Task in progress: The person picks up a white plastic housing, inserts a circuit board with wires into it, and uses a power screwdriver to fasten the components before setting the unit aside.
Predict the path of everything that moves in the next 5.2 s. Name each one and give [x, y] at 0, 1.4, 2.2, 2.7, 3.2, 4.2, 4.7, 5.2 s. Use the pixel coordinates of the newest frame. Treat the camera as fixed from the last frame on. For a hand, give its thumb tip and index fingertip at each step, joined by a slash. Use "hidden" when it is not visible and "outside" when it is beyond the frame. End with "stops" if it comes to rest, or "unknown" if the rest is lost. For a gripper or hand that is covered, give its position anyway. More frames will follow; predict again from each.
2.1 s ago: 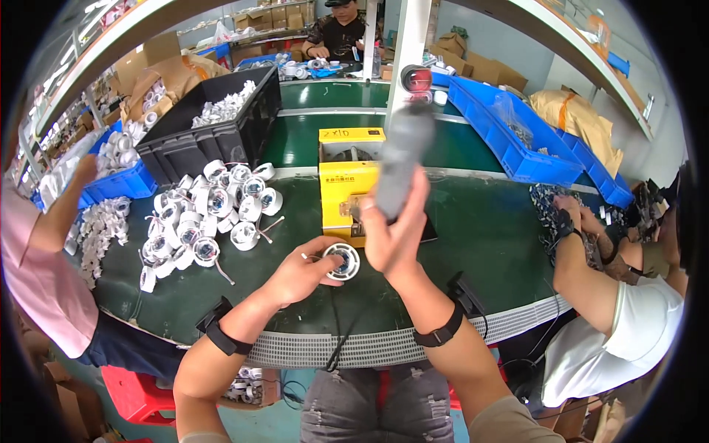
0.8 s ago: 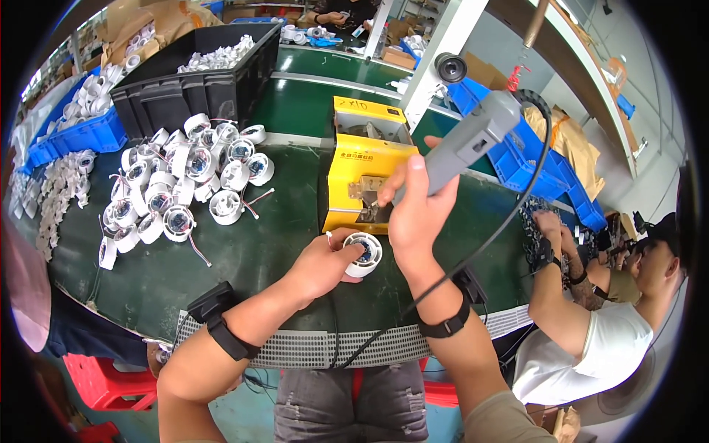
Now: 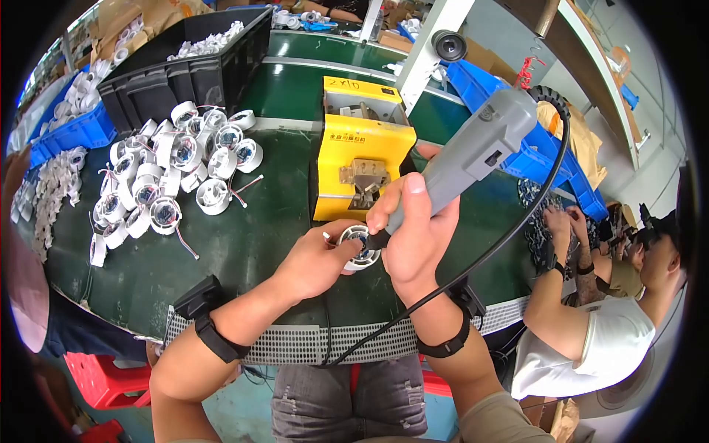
gray power screwdriver: [465, 161] [423, 145] [345, 141] [326, 153] [296, 164] [402, 210] [404, 210] [404, 179]
white housing with wired board: [358, 247] [167, 210] hidden hidden hidden hidden hidden hidden
left hand: [359, 242]/[364, 231] [157, 217]/[156, 198] [74, 243]/[70, 237] [310, 199]/[304, 155] [288, 211]/[278, 166] [377, 255]/[371, 209] [382, 250]/[375, 202] [381, 237]/[370, 185]
right hand: [410, 172]/[415, 149] [389, 174]/[411, 153] [344, 183]/[372, 148] [332, 194]/[343, 166] [317, 200]/[329, 174] [365, 229]/[370, 205] [358, 227]/[382, 198] [366, 208]/[367, 183]

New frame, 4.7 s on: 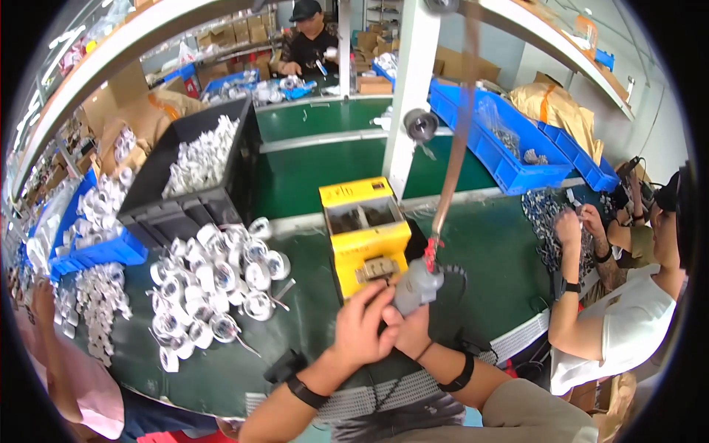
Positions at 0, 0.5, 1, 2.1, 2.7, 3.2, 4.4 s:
gray power screwdriver: [412, 291] [408, 279] [422, 273] [356, 285] [342, 281] [318, 269] [318, 269]
white housing with wired board: hidden hidden hidden [493, 244] [483, 233] [435, 294] [381, 321]
left hand: [401, 324]/[388, 289] [396, 323]/[380, 282] [401, 315]/[390, 287] [393, 307]/[379, 281] [364, 310]/[316, 299] [385, 315]/[388, 284] [351, 290]/[379, 298]
right hand: [379, 311]/[394, 278] [381, 301]/[378, 278] [389, 292]/[386, 285] [419, 282]/[404, 258] [469, 234]/[486, 217] [404, 291]/[416, 265] [388, 333]/[392, 329]

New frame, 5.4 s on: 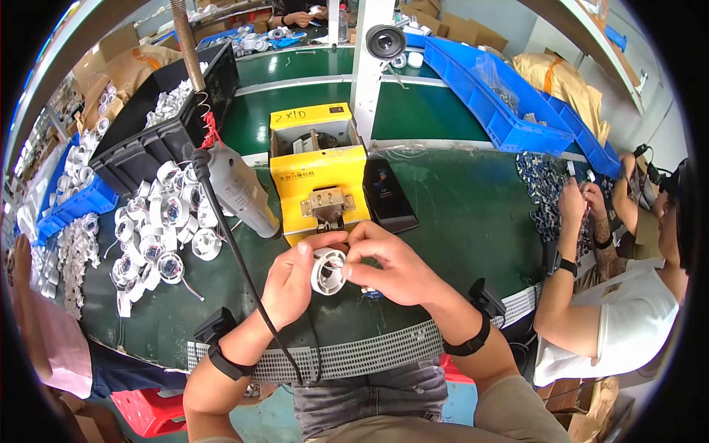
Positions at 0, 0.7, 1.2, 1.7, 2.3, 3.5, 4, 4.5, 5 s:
gray power screwdriver: [239, 190] [239, 190] [239, 190] [239, 190] [239, 190] [239, 190] [381, 137] [363, 134] [377, 155]
white housing with wired board: [328, 271] [315, 255] [320, 269] [330, 275] [308, 256] [342, 271] [346, 260] stops
left hand: [309, 242]/[338, 232] [339, 265]/[326, 219] [353, 291]/[327, 244] [358, 296]/[345, 250] [311, 253]/[310, 214] [351, 258]/[360, 241] [343, 256]/[352, 248] stops
right hand: [347, 269]/[350, 271] [343, 274]/[343, 275] [355, 269]/[352, 260] [357, 270]/[354, 263] [351, 265]/[348, 249] [299, 240]/[317, 179] [367, 138]/[382, 105] [345, 140]/[354, 126] [353, 162]/[361, 145]

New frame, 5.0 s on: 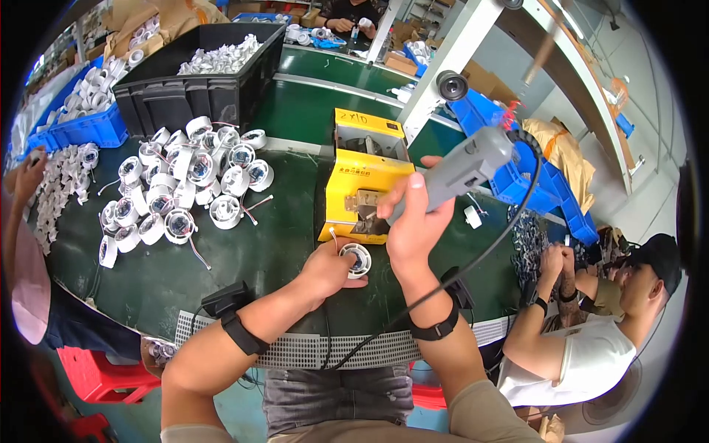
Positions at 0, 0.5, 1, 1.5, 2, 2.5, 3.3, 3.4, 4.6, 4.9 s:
gray power screwdriver: [454, 175] [443, 204] [425, 210] [327, 163] [327, 163] [327, 163] [327, 163] [327, 163] [327, 163] [324, 157]
white housing with wired board: [354, 260] [354, 261] [354, 263] [234, 177] [217, 182] stops
white housing with wired board: [472, 217] [472, 217] [472, 217] [461, 215] [397, 273] [366, 289] [361, 251] [360, 247] [373, 271] [355, 282]
left hand: [355, 255]/[362, 250] [355, 256]/[363, 248] [355, 252]/[361, 250] [229, 184]/[209, 156] [389, 304]/[394, 246] [362, 312]/[386, 266] [346, 230]/[365, 226] [344, 228]/[362, 223] [376, 270]/[378, 247] [364, 264]/[365, 252]
right hand: [417, 174]/[421, 162] [408, 206]/[409, 189] [384, 221]/[386, 201] [457, 211]/[475, 205] [408, 277]/[409, 275] [389, 264]/[377, 256] [385, 260]/[392, 241] [388, 259]/[396, 241] [378, 248]/[387, 227] [304, 208]/[336, 161]

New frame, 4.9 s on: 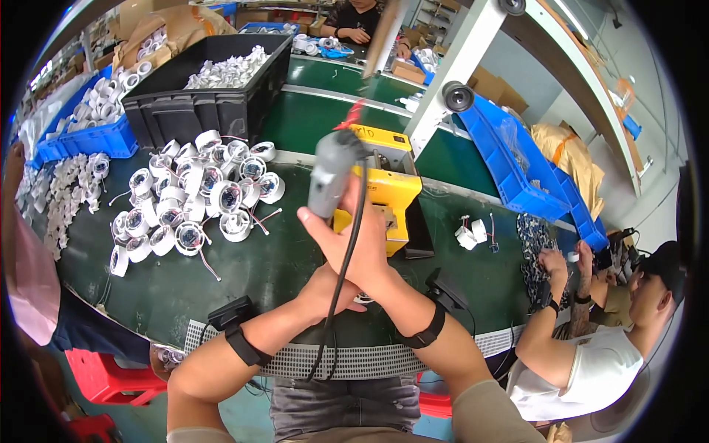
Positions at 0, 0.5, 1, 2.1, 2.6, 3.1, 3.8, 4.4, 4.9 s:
gray power screwdriver: [331, 175] [452, 182] [455, 177] [455, 178] [456, 177] [456, 177] [454, 217] [432, 223] [327, 187]
white housing with wired board: [363, 295] [362, 276] [362, 277] hidden [361, 275] [360, 274] [358, 273] [358, 274] [268, 229]
left hand: [373, 276]/[374, 264] [366, 273]/[361, 267] [364, 273]/[360, 268] unknown
right hand: [313, 222]/[345, 176] [425, 174]/[432, 161] [425, 171]/[430, 162] [426, 171]/[431, 161] [422, 172]/[428, 161] [422, 173]/[430, 159] [419, 218]/[423, 197] [392, 231]/[400, 212] [444, 228]/[457, 212]

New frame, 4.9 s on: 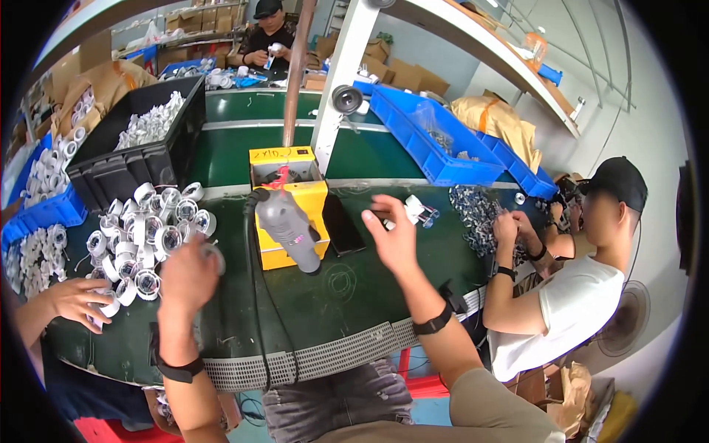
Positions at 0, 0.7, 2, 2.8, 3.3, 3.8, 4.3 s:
gray power screwdriver: [288, 227] [288, 227] [288, 227] [288, 227] [288, 227] [376, 172] [364, 171]
white housing with wired board: [394, 223] [320, 296] [283, 279] [303, 283] [305, 293] [304, 286] [301, 286]
left hand: [209, 257]/[201, 238] [313, 282]/[331, 275] [269, 259]/[288, 256] [296, 269]/[309, 245] [310, 288]/[310, 268] [300, 280]/[304, 271] [297, 279]/[301, 271]
right hand: [363, 220]/[376, 202] [332, 298]/[341, 272] [306, 283]/[309, 267] [315, 281]/[318, 268] [286, 249]/[297, 217] [327, 182]/[344, 156] [319, 181]/[330, 163]

